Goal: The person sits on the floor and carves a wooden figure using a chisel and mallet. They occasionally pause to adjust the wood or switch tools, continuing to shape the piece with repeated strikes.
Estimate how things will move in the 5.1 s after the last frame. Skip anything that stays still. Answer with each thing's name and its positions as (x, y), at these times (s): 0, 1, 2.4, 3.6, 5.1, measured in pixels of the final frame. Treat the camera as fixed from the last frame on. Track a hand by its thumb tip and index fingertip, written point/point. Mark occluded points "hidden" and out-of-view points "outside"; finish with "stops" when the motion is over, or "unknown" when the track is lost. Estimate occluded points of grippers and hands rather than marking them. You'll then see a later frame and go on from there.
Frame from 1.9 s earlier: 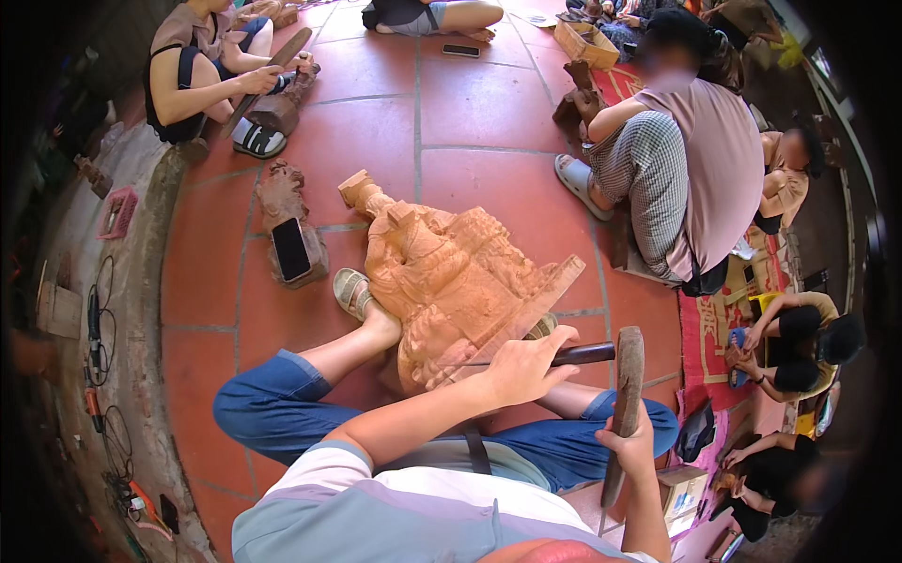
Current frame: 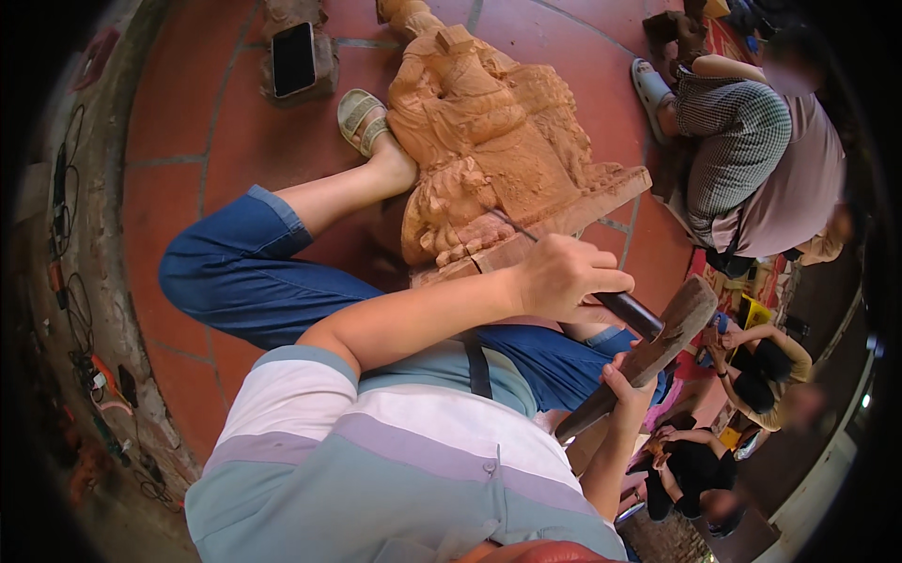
chisel with dark wooden handle: (581, 283) (470, 223) (493, 236) (520, 252) (536, 257)
flat wooden mallet: (641, 360) (602, 333) (602, 342) (604, 335) (614, 350)
left hand: (608, 319)/(622, 291) (491, 244)/(489, 218) (514, 265)/(515, 233) (538, 283)/(546, 267) (563, 283)/(562, 246)
right hand: (606, 367)/(634, 343) (567, 350)/(592, 323) (565, 356)/(589, 331) (566, 352)/(591, 326) (576, 364)/(603, 339)

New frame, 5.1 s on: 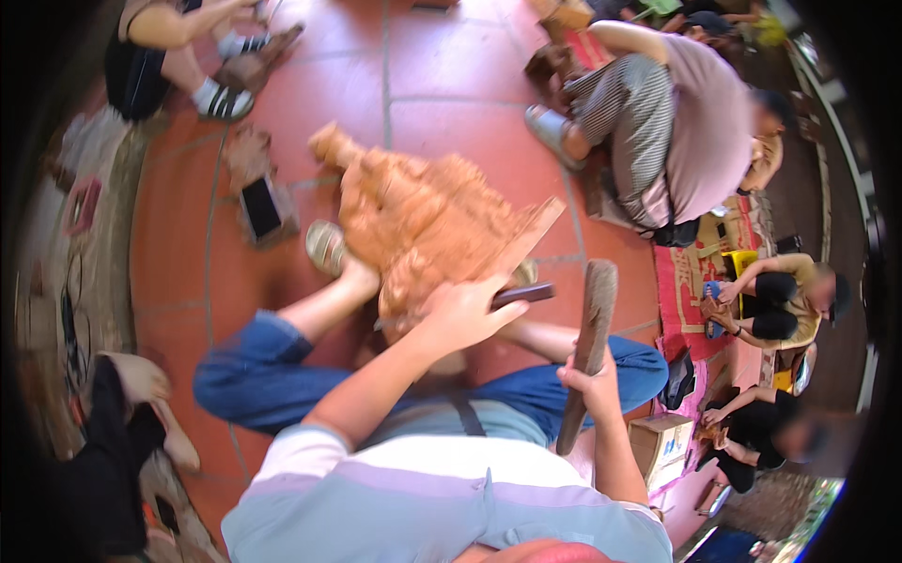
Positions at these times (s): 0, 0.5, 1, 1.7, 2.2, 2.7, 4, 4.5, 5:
chisel with dark wooden handle: (486, 301) (487, 302) (427, 300) (524, 293) (522, 290) (525, 284) (453, 291) (428, 261) (313, 213)
flat wooden mallet: (589, 349) (580, 346) (577, 343) (601, 348) (611, 355) (601, 334) (617, 313) (613, 320) (605, 309)
left hand: (514, 311)/(505, 285) (513, 307)/(514, 282) (438, 311)/(445, 301) (553, 305)/(555, 277) (558, 306)/(553, 278) (553, 300)/(553, 275) (461, 302)/(467, 275) (441, 279)/(434, 248) (372, 232)/(363, 224)
right hand: (560, 374)/(577, 345) (557, 368)/(571, 341) (553, 366)/(566, 336) (576, 367)/(593, 340) (578, 375)/(593, 347) (577, 353)/(594, 328) (593, 336)/(604, 305) (588, 348)/(599, 315) (573, 343)/(585, 311)

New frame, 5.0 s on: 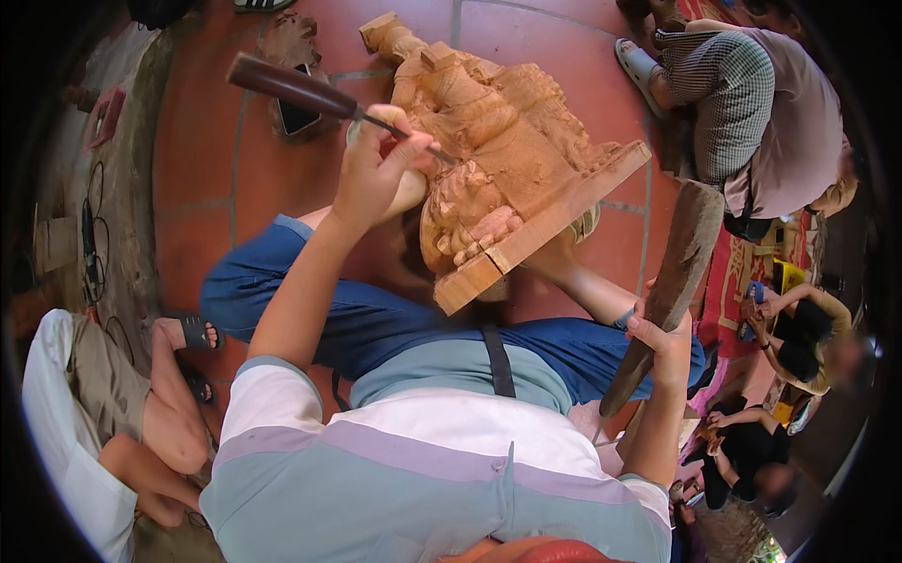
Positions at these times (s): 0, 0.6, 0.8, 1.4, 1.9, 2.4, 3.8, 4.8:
chisel with dark wooden handle: (350, 110) (410, 140) (413, 133) (495, 156) (426, 254) (389, 128) (729, 240) (794, 382)
flat wooden mallet: (668, 289) (668, 237) (652, 164) (606, 133) (717, 191) (719, 342) (556, 342) (556, 342)
left hand: (422, 139)/(411, 128) (458, 170)/(449, 156) (461, 168)/(452, 153) (491, 181)/(488, 165) (462, 261)/(471, 255) (432, 184)/(433, 172) (666, 212)/(680, 200) (569, 158)/(612, 132)
right hand: (630, 321)/(650, 285) (631, 297)/(648, 249) (645, 268)/(661, 207) (686, 189)/(689, 137) (718, 256)/(738, 212) (707, 344)/(721, 346) (740, 276)/(728, 261) (795, 372)/(796, 370)

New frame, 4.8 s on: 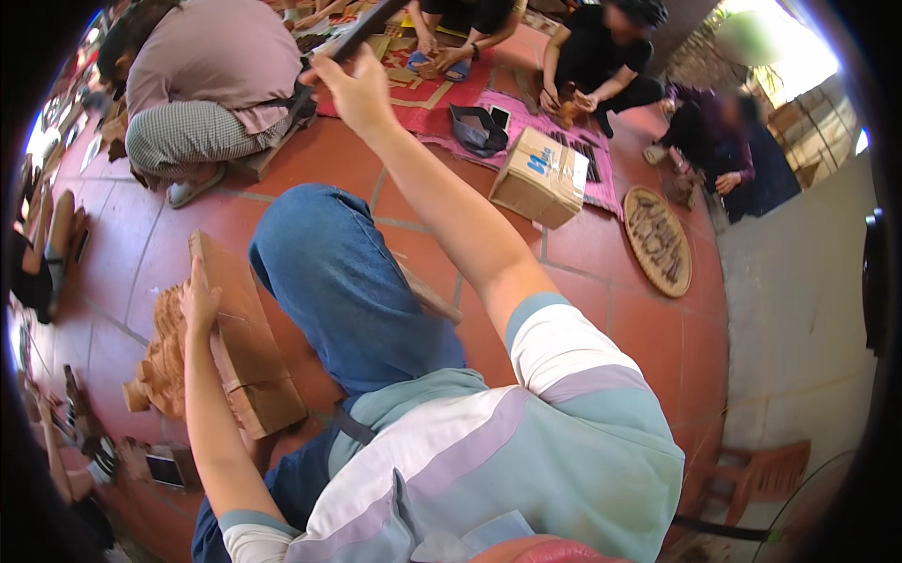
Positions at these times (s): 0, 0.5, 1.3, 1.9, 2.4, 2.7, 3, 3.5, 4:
chisel with dark wooden handle: (338, 51) (219, 64) (364, 83) (369, 103) (363, 96) (371, 89) stops
left hand: (215, 293)/(194, 255) (213, 310)/(183, 271) (197, 283)/(184, 269) (187, 293)/(192, 292) (189, 282)/(194, 284) (252, 212)/(252, 196) (348, 102)/(348, 103) (307, 63)/(301, 66) (291, 84)/(285, 86)
right hand: (316, 58)/(328, 53) (230, 1)/(235, 8) (360, 95)/(368, 101) (368, 119)/(374, 116) (367, 113)/(370, 106) (378, 108)/(381, 97) (379, 111)/(385, 101) stops

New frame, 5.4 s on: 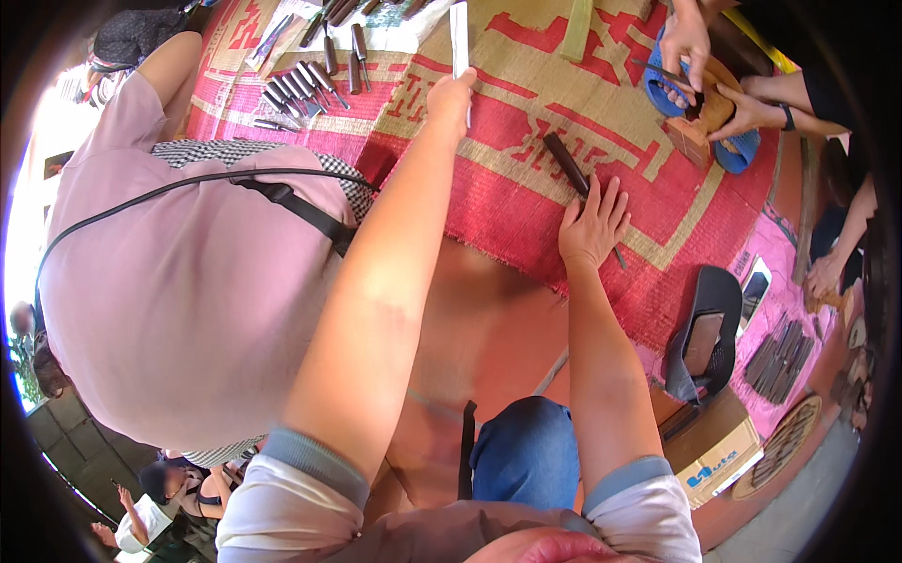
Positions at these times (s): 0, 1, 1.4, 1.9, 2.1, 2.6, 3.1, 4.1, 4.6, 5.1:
chisel with dark wooden handle: (582, 189) (571, 232) stops
white printed paper wrapper: (459, 53) (462, 365) (475, 366) (495, 338) (493, 335) (487, 339) (489, 333) (472, 348) (493, 356) (536, 320)
flat metal scraper blade: hidden hidden hidden hidden hidden (541, 299) (544, 293) (529, 310) (490, 346) (470, 378)
left hand: (472, 73)/(473, 79) (464, 328)/(475, 316) (472, 332)/(486, 318) (474, 313)/(487, 301) (468, 309)/(479, 295) (459, 307)/(472, 291) (464, 309)/(448, 276) (511, 345)/(504, 334) (477, 373)/(488, 366) (463, 405)/(470, 396)
right hand: (580, 201)/(599, 176) (476, 328)/(475, 301) (499, 328)/(502, 302) (524, 312)/(523, 288) (529, 307)/(528, 285) (541, 304)/(531, 285) (551, 297)/(539, 281) (538, 319)/(522, 295) (559, 318)/(545, 296) (599, 258)/(593, 242)

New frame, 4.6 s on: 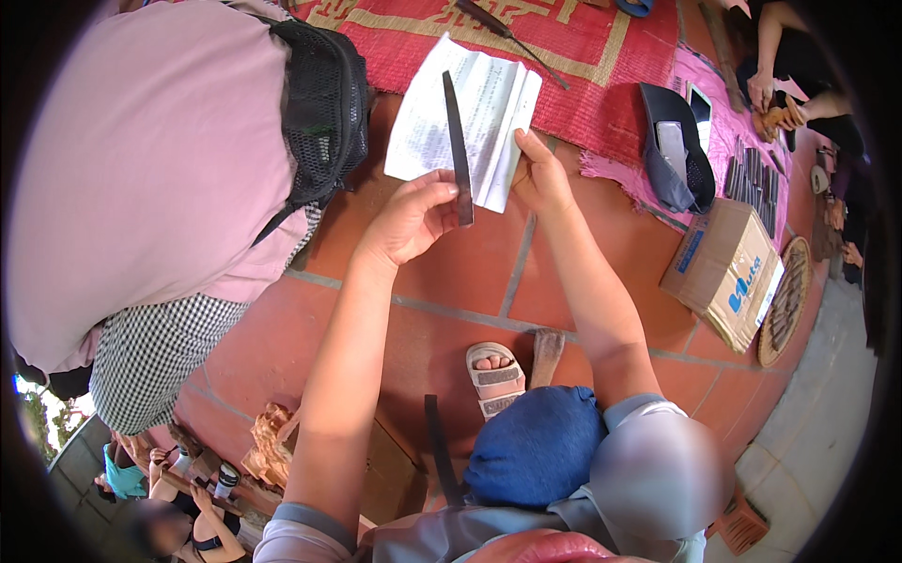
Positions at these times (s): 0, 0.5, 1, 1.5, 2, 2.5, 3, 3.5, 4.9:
chisel with dark wooden handle: (507, 34) (507, 34) (507, 34) (485, 21) (489, 38) (533, 131) (193, 545) outside (335, 497)
white printed paper wrapper: (465, 124) (498, 97) (388, 13) (386, 27) (386, 27) (386, 27) (386, 27) (386, 27) hidden
flat metal scraper blade: (458, 148) (443, 217) (398, 161) (397, 130) (439, 200) (452, 299) (258, 371) (282, 536) (352, 539)
left hand: (451, 186)/(462, 180) (445, 258)/(450, 244) (410, 214)/(419, 172) (404, 176)/(419, 133) (432, 254)/(455, 216) (418, 326)/(435, 306) (276, 407)/(277, 385) (279, 533)/(275, 531) (337, 492)/(333, 491)
right hand: (521, 131)/(499, 120) (541, 81)/(530, 78) (430, 15)/outside (501, 28)/(503, 10) (506, 56)/(500, 58) (579, 132)/(570, 126) (358, 339)/(311, 283) (261, 544)/(274, 524) (347, 539)/(338, 523)

